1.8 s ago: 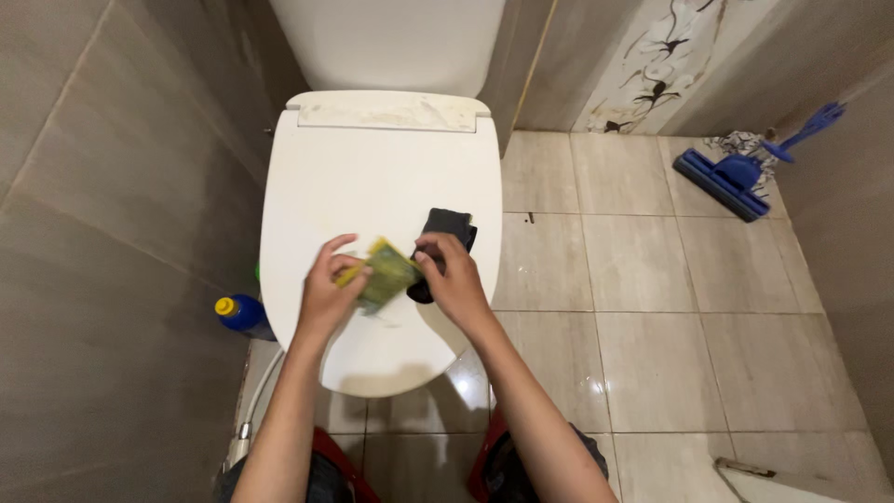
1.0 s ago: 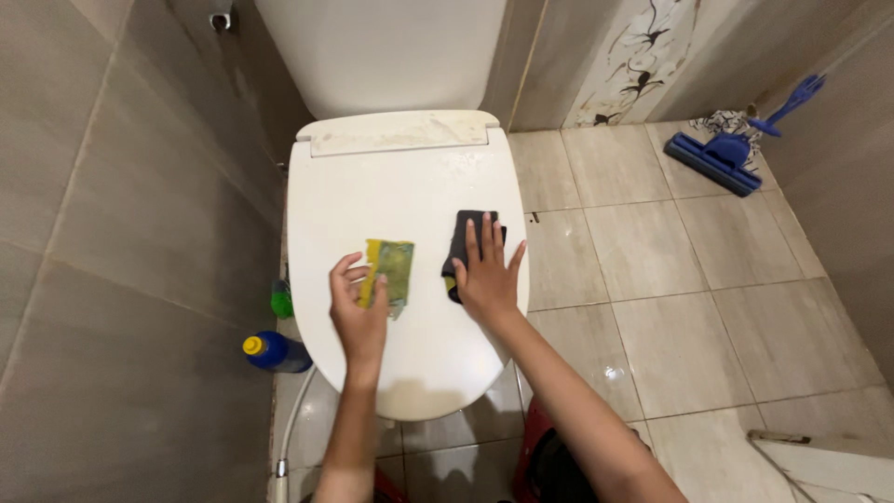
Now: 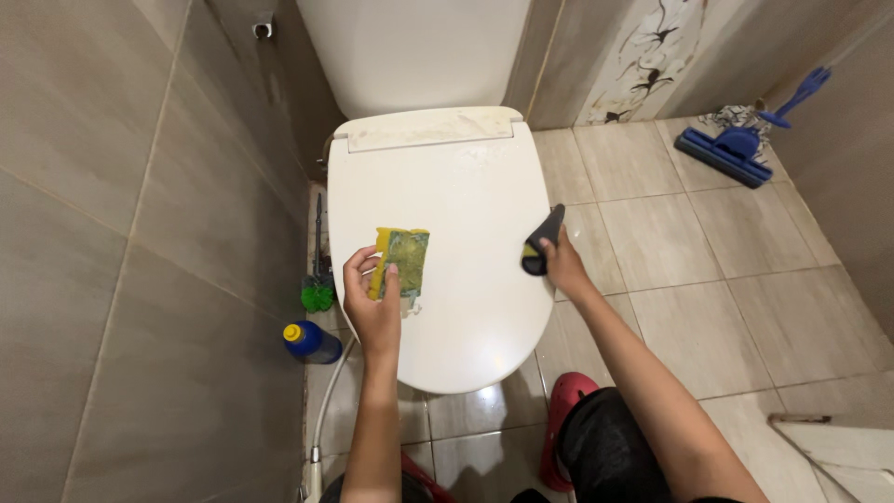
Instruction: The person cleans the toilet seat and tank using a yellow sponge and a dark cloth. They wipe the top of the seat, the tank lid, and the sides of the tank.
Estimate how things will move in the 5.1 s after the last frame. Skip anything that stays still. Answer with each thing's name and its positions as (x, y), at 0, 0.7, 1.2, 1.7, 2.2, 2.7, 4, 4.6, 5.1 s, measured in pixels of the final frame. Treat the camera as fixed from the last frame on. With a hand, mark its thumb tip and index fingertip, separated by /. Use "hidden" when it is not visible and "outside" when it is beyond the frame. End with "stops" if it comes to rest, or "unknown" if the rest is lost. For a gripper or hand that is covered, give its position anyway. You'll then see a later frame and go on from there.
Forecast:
yellow and green sponge: (401, 261) (405, 266) (407, 264) (412, 264) (397, 257) (369, 256) (336, 257) (327, 259) (340, 251)
dark folded cloth: (543, 239) (519, 176) (509, 147) (534, 211) (508, 216) (501, 165) (495, 169) (471, 209) (408, 216)
left hand: (392, 269)/(375, 250) (396, 272)/(382, 255) (398, 270)/(384, 255) (403, 270)/(391, 253) (386, 265)/(376, 253) (353, 262)/(342, 250) (319, 262)/(310, 250) (311, 265)/(302, 255) (325, 257)/(315, 247)
right hand: (545, 240)/(559, 222) (502, 190)/(520, 153) (505, 146)/(524, 119) (536, 207)/(554, 189) (490, 232)/(492, 190) (483, 176)/(500, 140) (481, 180)/(494, 142) (446, 220)/(472, 186) (399, 239)/(393, 199)

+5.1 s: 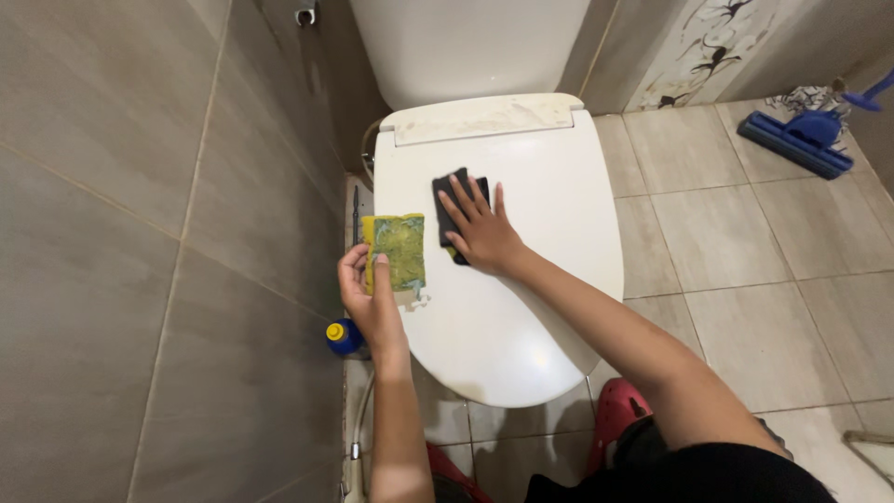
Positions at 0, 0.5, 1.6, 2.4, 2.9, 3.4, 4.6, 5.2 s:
yellow and green sponge: (395, 251) (376, 256) (373, 277) (357, 295) (351, 277) (341, 270) (318, 270) (310, 268)
dark folded cloth: (460, 211) (516, 157) (454, 192) (439, 215) (419, 191) (409, 203) (387, 259) (388, 164)
left hand: (380, 258)/(369, 247) (363, 262)/(350, 251) (359, 281)/(347, 272) (346, 304)/(331, 296) (344, 294)/(330, 285) (330, 289)/(318, 282) (307, 289)/(296, 284) (299, 288)/(288, 282)
right hand: (450, 235)/(445, 193) (489, 168)/(518, 128) (435, 213)/(436, 170) (415, 234)/(425, 192) (398, 212)/(400, 169) (390, 225)/(391, 182) (371, 278)/(383, 259) (372, 174)/(370, 142)

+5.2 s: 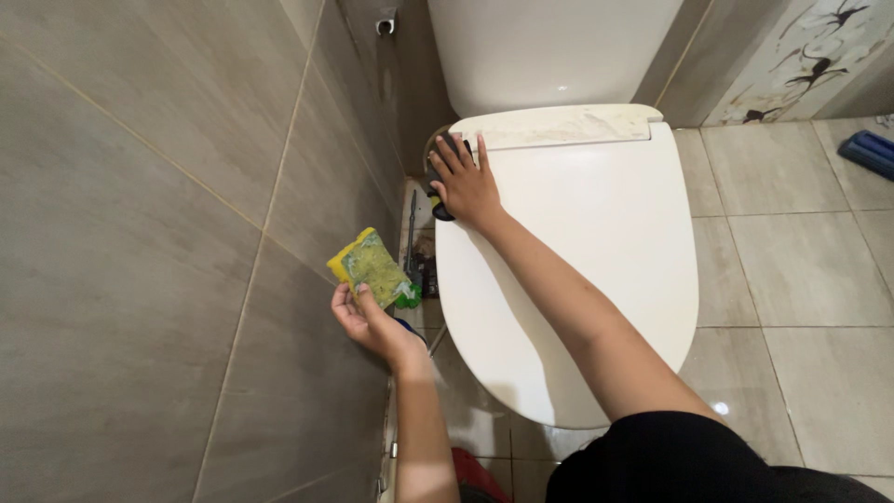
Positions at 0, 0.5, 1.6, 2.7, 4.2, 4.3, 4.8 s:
yellow and green sponge: (369, 270) (387, 263) (392, 265) (386, 267) (395, 263) stops
dark folded cloth: (448, 173) (460, 192) (512, 172) (653, 186) (643, 237) (636, 229) (628, 195)
left hand: (358, 289)/(347, 282) (377, 282)/(365, 274) (380, 284)/(368, 278) (373, 285)/(362, 278) (380, 280)/(370, 274) stops
right hand: (432, 182)/(433, 151) (445, 208)/(455, 166) (500, 182)/(509, 143) (651, 188)/(692, 161) (665, 247)/(663, 197) (634, 245)/(642, 201) (592, 212)/(604, 169)

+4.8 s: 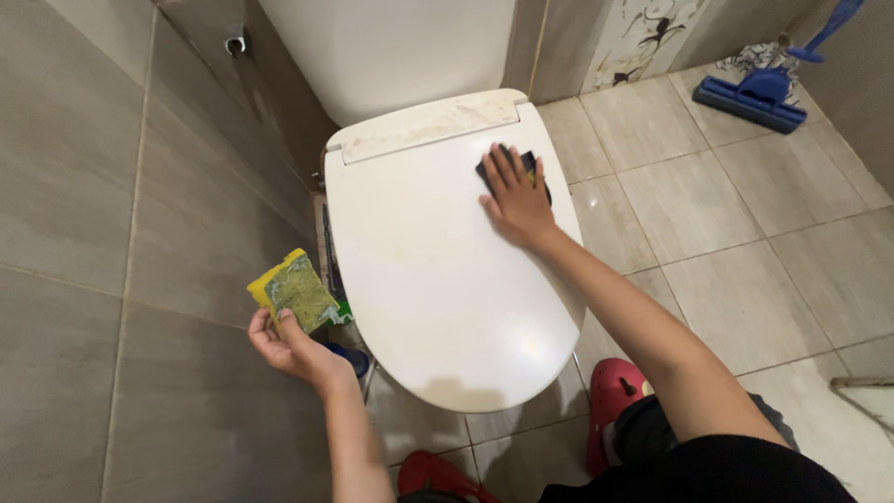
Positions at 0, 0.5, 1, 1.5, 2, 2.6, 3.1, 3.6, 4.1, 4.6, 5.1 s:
yellow and green sponge: (293, 292) (309, 283) (307, 284) (303, 283) (309, 277) (286, 293) (278, 294) (268, 297) (265, 294) (262, 301) (294, 284)
dark folded cloth: (511, 177) (519, 223) (492, 200) (514, 194) (419, 247) (456, 169) (390, 299) (367, 206) (384, 307) (549, 210) (430, 303)
left hand: (281, 314)/(268, 310) (297, 303)/(286, 298) (297, 303)/(283, 298) (293, 304)/(282, 298) (297, 298)/(286, 291) (275, 311)/(263, 306) (266, 316)/(254, 310) (260, 319)/(244, 313) (254, 315)/(241, 310) (249, 320)/(237, 316) (285, 304)/(272, 296)
right hand: (483, 200)/(485, 157) (509, 248)/(501, 207) (461, 224)/(471, 179) (503, 215)/(501, 173) (400, 280)/(396, 234) (426, 200)/(439, 156) (398, 323)/(369, 297) (340, 228)/(338, 186) (363, 355)/(346, 317) (530, 226)/(543, 188) (429, 340)/(408, 302)

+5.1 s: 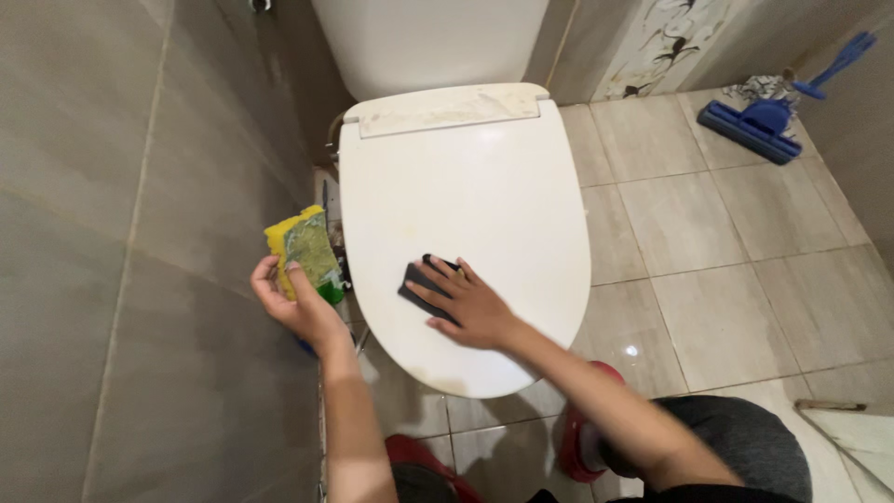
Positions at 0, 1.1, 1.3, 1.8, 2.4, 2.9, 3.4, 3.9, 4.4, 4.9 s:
yellow and green sponge: (302, 249) (305, 257) (303, 259) (320, 254) (314, 260) (309, 263) (313, 262) (310, 262) (305, 260) (291, 255)
dark folded cloth: (433, 284) (534, 91) (527, 89) (459, 117) (498, 89) (414, 92) (390, 128) (352, 132) (361, 161) (345, 211)
right hand: (429, 319)/(411, 280) (517, 103)/(532, 75) (496, 92)/(520, 73) (458, 148)/(449, 111) (470, 104)/(489, 81) (386, 115)/(398, 81) (379, 159)/(381, 118) (342, 163)/(329, 138) (358, 194)/(343, 155) (342, 242)/(335, 222)

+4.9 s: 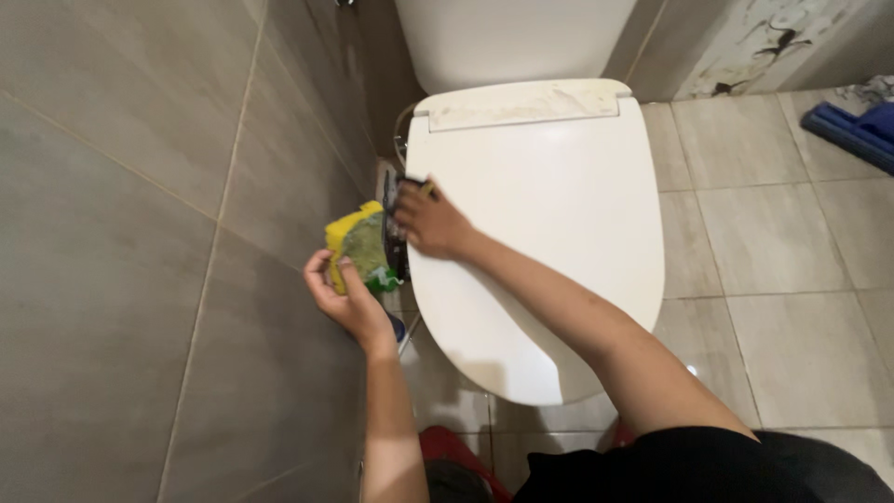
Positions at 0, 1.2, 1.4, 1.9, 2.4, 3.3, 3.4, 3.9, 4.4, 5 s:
yellow and green sponge: (359, 245) (378, 285) (390, 286) (456, 300) (475, 305) (506, 322) (502, 321) (496, 320) (518, 314) (488, 308)
dark folded cloth: (411, 204) (506, 292) (479, 324) (627, 322) (638, 254) (617, 313) (623, 296) (622, 272) (583, 325) (603, 285)
left hand: (343, 261)/(333, 253) (356, 299)/(346, 284) (368, 300)/(358, 287) (436, 302)/(434, 287) (462, 308)/(456, 295) (495, 322)/(484, 302) (490, 320)/(479, 304) (482, 323)/(474, 313) (503, 314)/(500, 303) (480, 306)/(474, 291)
right hand: (405, 234)/(400, 214) (466, 321)/(483, 275) (460, 366)/(453, 323) (604, 340)/(618, 301) (598, 275)/(624, 234) (600, 344)/(605, 300) (603, 324)/(611, 279) (583, 293)/(609, 250) (574, 362)/(570, 318) (576, 319)/(589, 273)

